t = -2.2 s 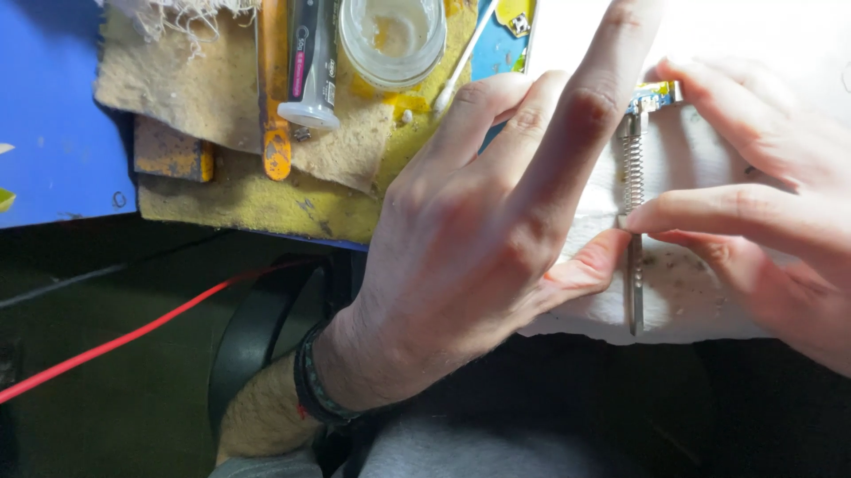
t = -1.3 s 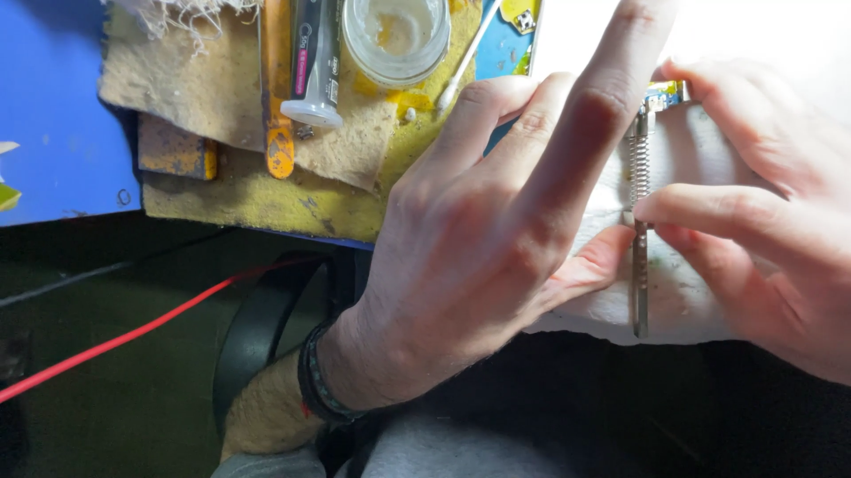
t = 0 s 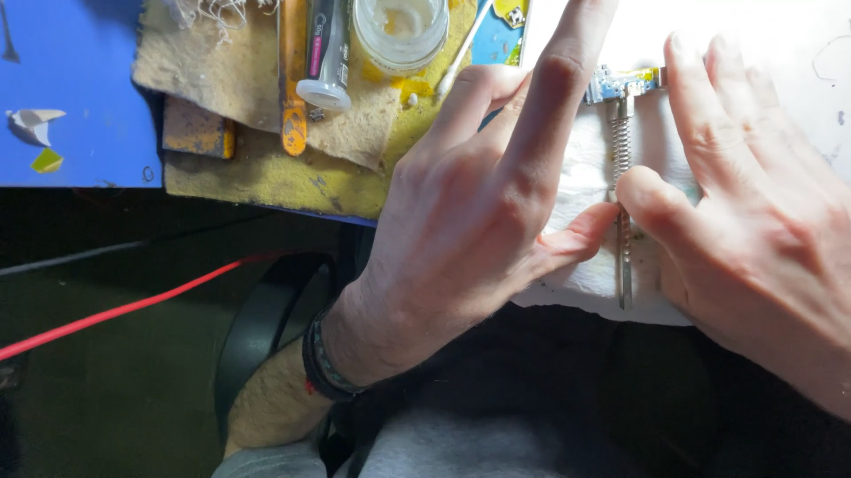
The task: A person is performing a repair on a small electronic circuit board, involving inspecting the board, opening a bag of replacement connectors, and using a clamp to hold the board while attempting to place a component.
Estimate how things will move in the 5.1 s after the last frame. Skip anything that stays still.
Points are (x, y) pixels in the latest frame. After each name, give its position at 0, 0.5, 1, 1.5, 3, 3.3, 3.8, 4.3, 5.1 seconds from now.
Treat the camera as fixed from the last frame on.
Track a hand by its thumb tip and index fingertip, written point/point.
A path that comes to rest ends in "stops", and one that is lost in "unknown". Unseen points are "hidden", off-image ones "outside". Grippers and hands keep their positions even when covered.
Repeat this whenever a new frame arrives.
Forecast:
metal spring clamp with blue circuit board: (622, 146) (626, 145) (672, 160) (632, 111) (657, 133) (655, 131) (656, 130) (658, 136) (679, 141)
left hand: (605, 195)/(586, 24) (608, 221)/(575, 1) (663, 284)/(608, 266) (574, 183)/(538, 186) (633, 88)/(616, 121) (626, 93)/(612, 129) (626, 94)/(611, 128) (613, 94)/(608, 133) (672, 111)/(651, 136)
right hand: (655, 192)/(651, 191) (679, 249)/(739, 179) (646, 291)/(671, 342) (733, 231)/(746, 243) (741, 219)/(732, 175) (702, 222)/(677, 173) (692, 226)/(669, 172) (686, 219)/(681, 163) (696, 195)/(666, 153)

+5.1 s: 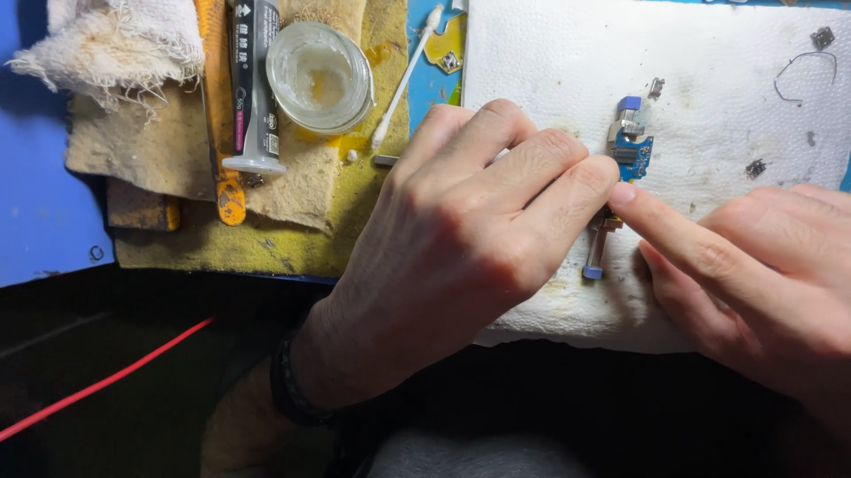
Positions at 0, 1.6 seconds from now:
metal spring clamp with blue circuit board: (609, 193) (639, 211)
left hand: (598, 162)/(582, 186) (596, 201)/(619, 195)
right hand: (657, 226)/(619, 185) (695, 204)/(693, 224)

